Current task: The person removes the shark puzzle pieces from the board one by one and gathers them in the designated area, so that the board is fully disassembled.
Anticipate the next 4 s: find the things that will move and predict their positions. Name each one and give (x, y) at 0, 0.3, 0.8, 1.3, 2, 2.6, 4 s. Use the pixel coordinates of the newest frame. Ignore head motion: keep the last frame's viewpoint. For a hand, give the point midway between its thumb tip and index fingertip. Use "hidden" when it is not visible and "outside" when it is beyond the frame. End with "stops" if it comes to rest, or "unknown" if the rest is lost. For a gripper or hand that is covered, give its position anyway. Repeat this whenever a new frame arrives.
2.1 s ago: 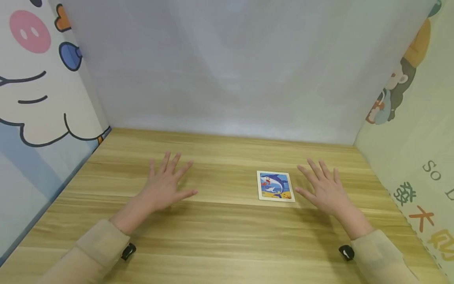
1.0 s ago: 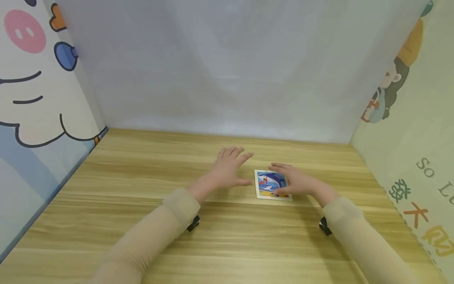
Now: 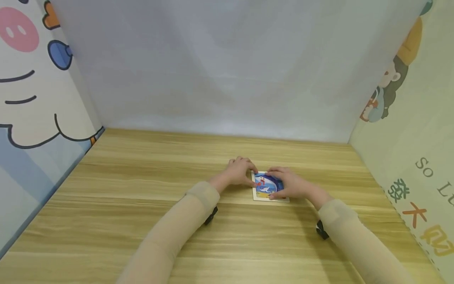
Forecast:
light blue and white corner puzzle piece: (259, 177) (259, 177) (259, 177) (258, 174) (253, 166) (225, 153) (200, 165)
left hand: (253, 177) (253, 176) (253, 175) (252, 171) (247, 162) (221, 150) (198, 161)

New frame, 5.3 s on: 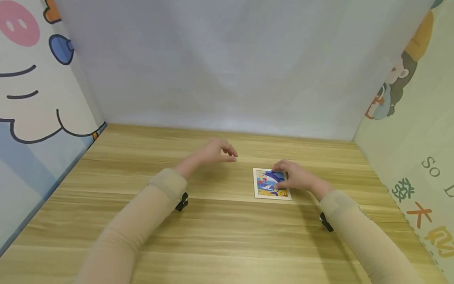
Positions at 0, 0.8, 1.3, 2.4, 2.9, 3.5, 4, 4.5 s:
left hand: (233, 157) (259, 168) (258, 174) (260, 172) (263, 170) (266, 168) (266, 169) (263, 165)

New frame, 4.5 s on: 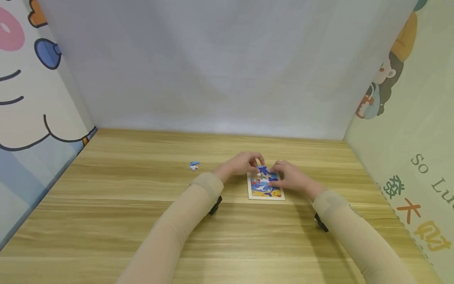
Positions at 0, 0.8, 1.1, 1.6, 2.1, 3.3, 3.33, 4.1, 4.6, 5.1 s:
dark blue shark-back puzzle piece: (263, 170) (244, 157) (231, 156) (215, 163) (214, 165) hidden hidden (213, 167) stops
left hand: (257, 167) (239, 155) (227, 154) (212, 160) (211, 163) (244, 162) (246, 163) (259, 178) stops

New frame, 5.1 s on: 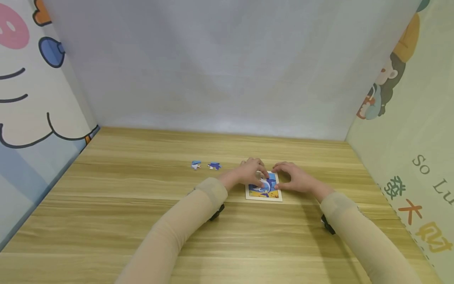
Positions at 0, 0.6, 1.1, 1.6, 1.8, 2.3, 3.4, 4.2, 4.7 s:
sky blue corner puzzle piece: (272, 177) (272, 177) (272, 176) (271, 175) (271, 175) (267, 169) (235, 165) (232, 167) (232, 167)
left hand: (262, 180) (261, 180) (262, 178) (264, 172) (264, 171) (261, 164) (232, 161) (235, 160) (243, 170)

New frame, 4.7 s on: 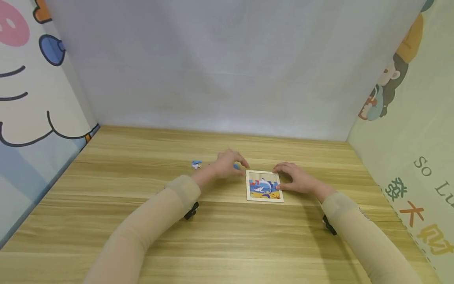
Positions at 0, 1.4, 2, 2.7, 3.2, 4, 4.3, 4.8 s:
red and blue puzzle piece: (255, 183) (254, 183) (254, 182) (241, 170) (223, 164) (196, 176) (195, 179) (194, 179)
left hand: (244, 170) (249, 183) (249, 181) (236, 168) (221, 161) (195, 172) stops
right hand: (268, 177) (261, 184) stops

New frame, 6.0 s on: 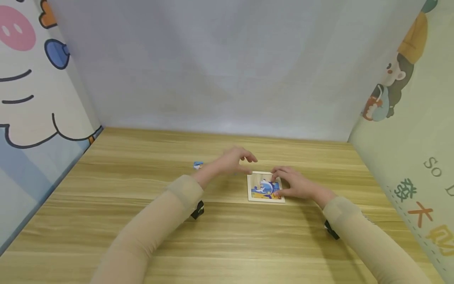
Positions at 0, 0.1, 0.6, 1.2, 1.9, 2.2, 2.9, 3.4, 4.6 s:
white and blue shark-belly puzzle piece: (265, 185) (265, 185) (265, 185) (266, 186) (267, 184) (267, 182) (256, 173) (236, 174) (214, 181)
left hand: (250, 165) (253, 167) (259, 181) (259, 183) (260, 179) (260, 176) (250, 167) (232, 167) (212, 176)

